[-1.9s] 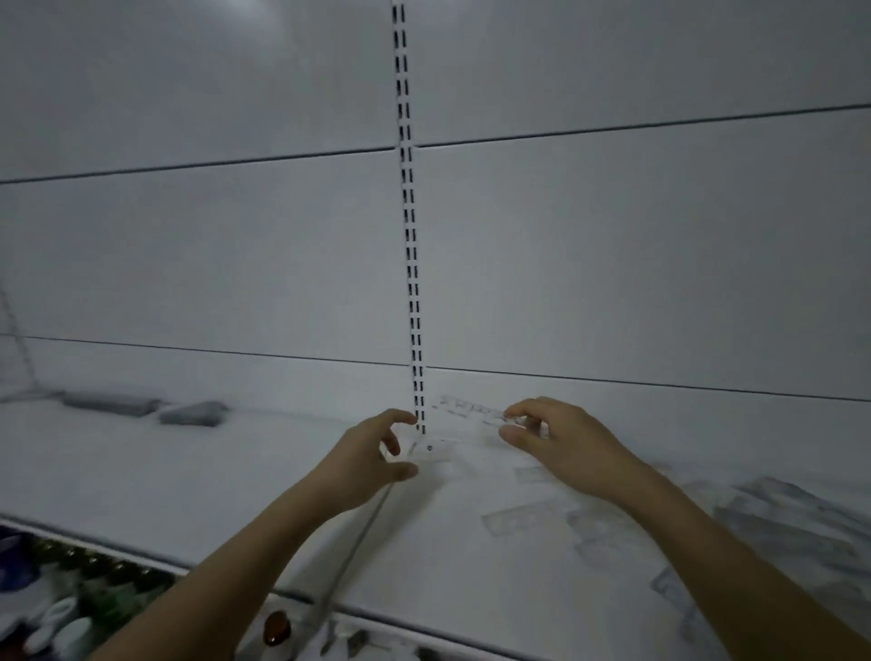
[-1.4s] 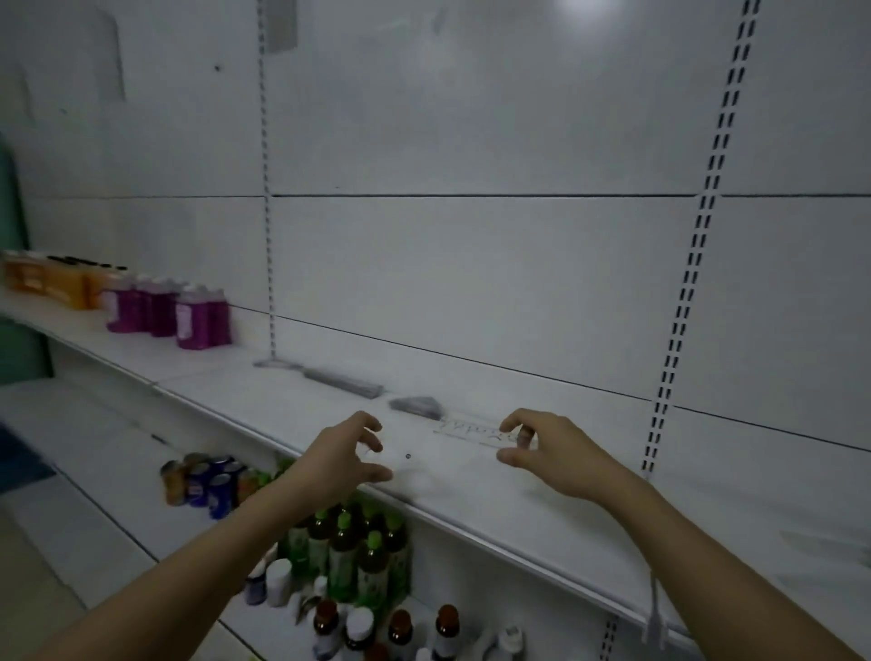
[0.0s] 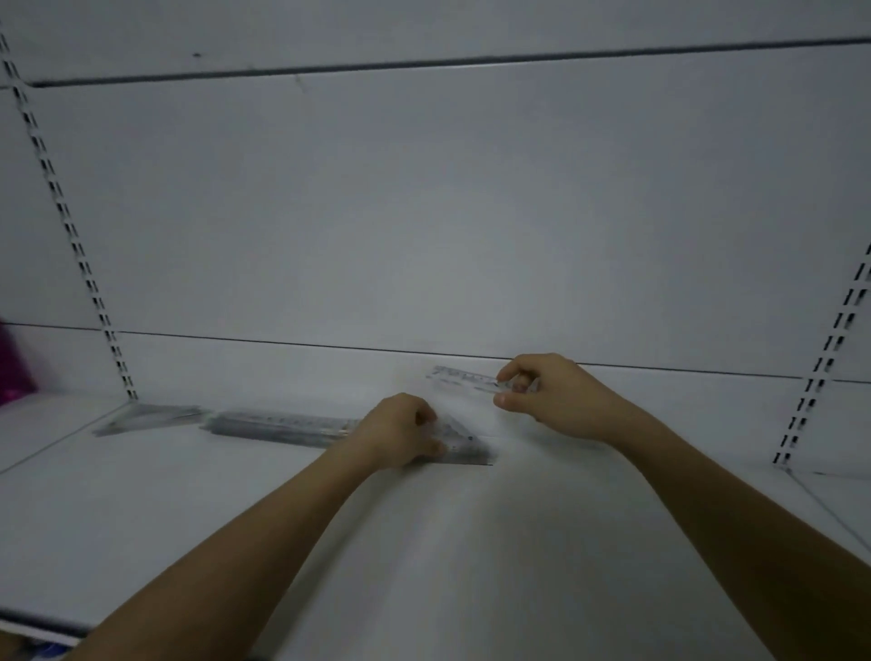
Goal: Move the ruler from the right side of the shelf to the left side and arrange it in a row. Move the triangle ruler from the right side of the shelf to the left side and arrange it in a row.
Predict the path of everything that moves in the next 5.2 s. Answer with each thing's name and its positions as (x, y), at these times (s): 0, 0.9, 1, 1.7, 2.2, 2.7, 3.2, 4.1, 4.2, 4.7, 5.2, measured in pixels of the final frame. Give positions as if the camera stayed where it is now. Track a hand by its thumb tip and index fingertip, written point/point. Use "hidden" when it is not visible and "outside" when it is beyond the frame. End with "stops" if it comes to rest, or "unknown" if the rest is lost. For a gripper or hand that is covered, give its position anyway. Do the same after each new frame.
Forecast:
clear straight ruler: (479, 382) (242, 403) (236, 406) (209, 426) (210, 439) hidden hidden hidden hidden hidden hidden
small clear triangle ruler: (449, 439) hidden hidden hidden (431, 443) (431, 443) hidden hidden hidden hidden hidden
left hand: (445, 444)/(431, 413) (205, 489)/(230, 459) (202, 490)/(228, 459) (192, 481)/(221, 455) (277, 525)/(299, 483) unknown
right hand: (492, 397)/(497, 383) (276, 409)/(291, 395) (270, 413)/(283, 400) (272, 416)/(282, 406) (330, 521)/(375, 489) unknown

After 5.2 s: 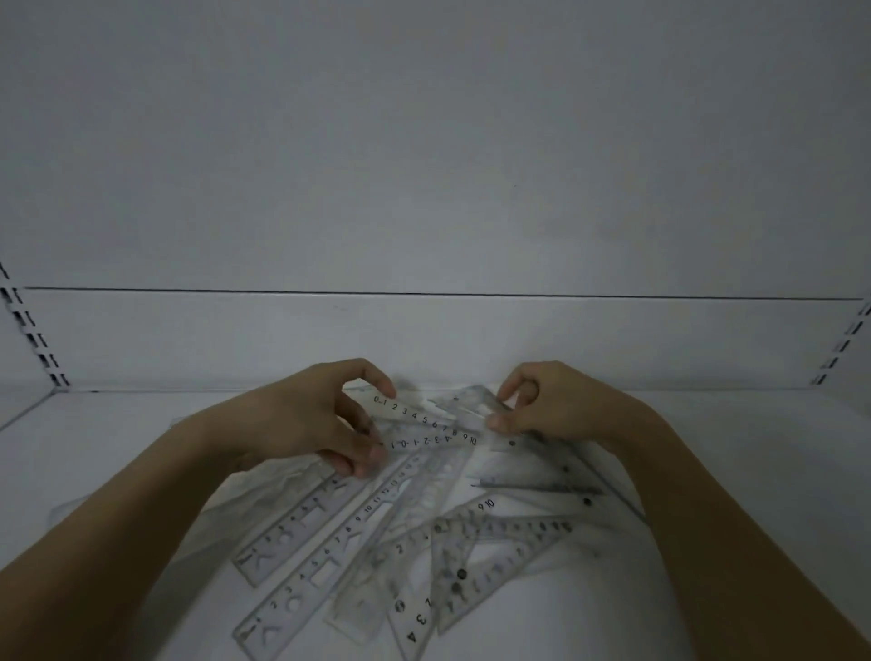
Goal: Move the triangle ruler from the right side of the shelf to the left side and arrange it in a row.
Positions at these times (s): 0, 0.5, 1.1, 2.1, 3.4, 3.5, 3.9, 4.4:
clear triangle ruler with black numbers: (411, 425) (404, 423) (334, 396) hidden outside outside outside outside
clear triangle ruler with faint markings: (493, 414) (528, 413) (449, 375) outside outside outside outside outside
left hand: (377, 464)/(392, 405) (374, 415)/(384, 398) (287, 387)/(333, 370) unknown
right hand: (479, 418)/(497, 401) (534, 405)/(546, 412) (475, 338)/(462, 357) unknown

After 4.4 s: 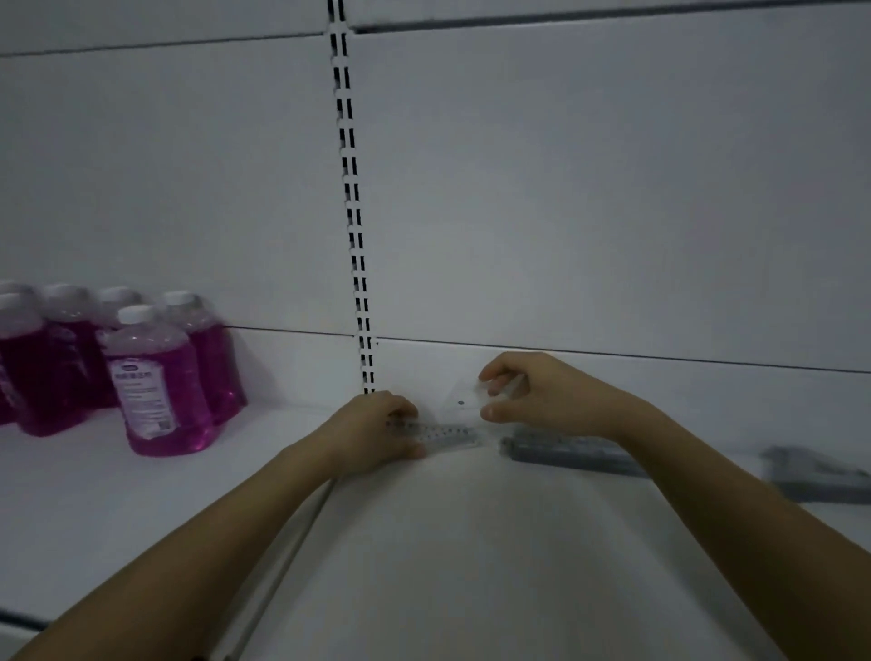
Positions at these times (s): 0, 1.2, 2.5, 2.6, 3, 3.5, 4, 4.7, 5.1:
clear triangle ruler with black numbers: (433, 433) (401, 442) hidden hidden hidden hidden hidden hidden hidden
clear triangle ruler with faint markings: (472, 401) (419, 423) hidden hidden hidden hidden hidden hidden hidden
left hand: (425, 447)/(417, 410) (454, 531)/(477, 498) unknown
right hand: (478, 409)/(478, 379) (417, 420)/(416, 401) unknown

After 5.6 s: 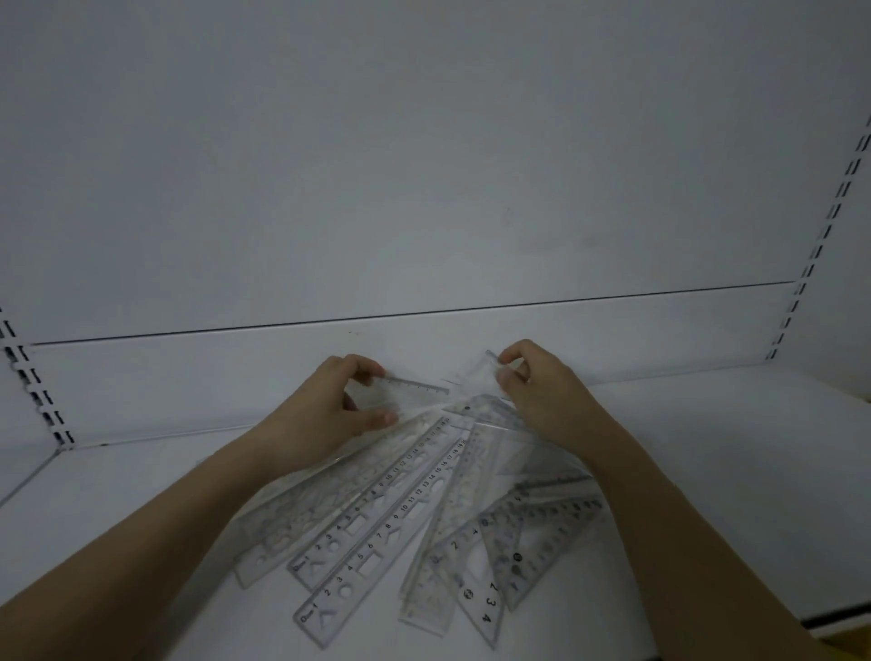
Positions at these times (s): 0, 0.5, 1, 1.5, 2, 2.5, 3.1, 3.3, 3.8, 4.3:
narrow clear triangle ruler: (400, 398) (168, 432) outside hidden hidden outside outside outside outside hidden
clear triangle ruler: (483, 376) (285, 416) outside hidden hidden outside outside outside outside outside
left hand: (395, 408)/(386, 375) (160, 456)/(150, 415) unknown
right hand: (499, 366)/(498, 366) (287, 438)/(318, 392) outside unknown

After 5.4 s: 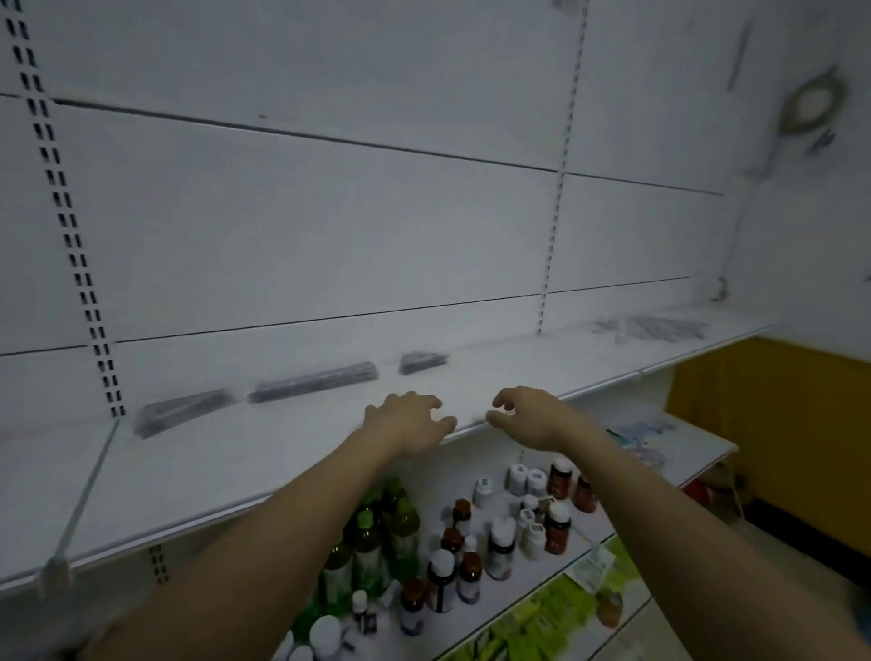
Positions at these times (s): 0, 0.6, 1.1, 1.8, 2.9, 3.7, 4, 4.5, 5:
small clear triangle ruler with bold numbers: hidden hidden hidden (645, 314) (605, 326) (616, 316) (611, 314) (596, 320) (582, 366)
clear triangle ruler: hidden hidden hidden hidden (640, 318) (645, 308) (633, 310) (634, 303) (615, 329)
left hand: (455, 417)/(440, 400) (779, 418)/(735, 397) (759, 380)/(726, 368) (694, 326)/(676, 323) (620, 321)/(607, 321) (621, 304)/(623, 300) (625, 314)/(618, 302) (618, 323)/(600, 304) (612, 369)/(584, 348)
right hand: (486, 411)/(495, 401) (812, 413)/(804, 410) (788, 393)/(782, 391) (737, 329)/(735, 331) (644, 321)/(638, 316) (645, 297)/(643, 302) (639, 304)/(629, 304) (639, 303)/(630, 297) (626, 337)/(602, 318)

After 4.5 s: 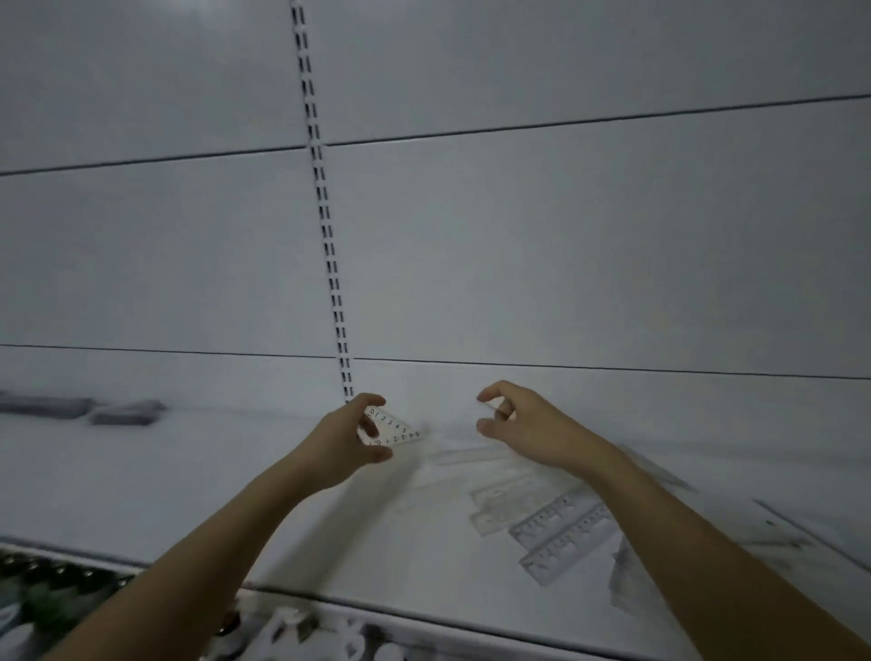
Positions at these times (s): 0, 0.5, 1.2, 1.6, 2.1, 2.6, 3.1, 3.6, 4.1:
small clear triangle ruler with bold numbers: (388, 429) (19, 512) outside (58, 409) (131, 409) (120, 412) stops
clear triangle ruler: (472, 418) (46, 485) outside (44, 367) (10, 357) outside outside outside outside
left hand: (393, 451)/(386, 399) outside outside (47, 420)/(48, 396) (119, 415)/(125, 407) (55, 393)/(77, 385) outside outside outside
right hand: (480, 420)/(476, 401) (113, 495)/(149, 436) (25, 423)/(58, 387) (94, 384)/(127, 362) (113, 376)/(144, 362) (74, 389)/(109, 367) outside outside outside

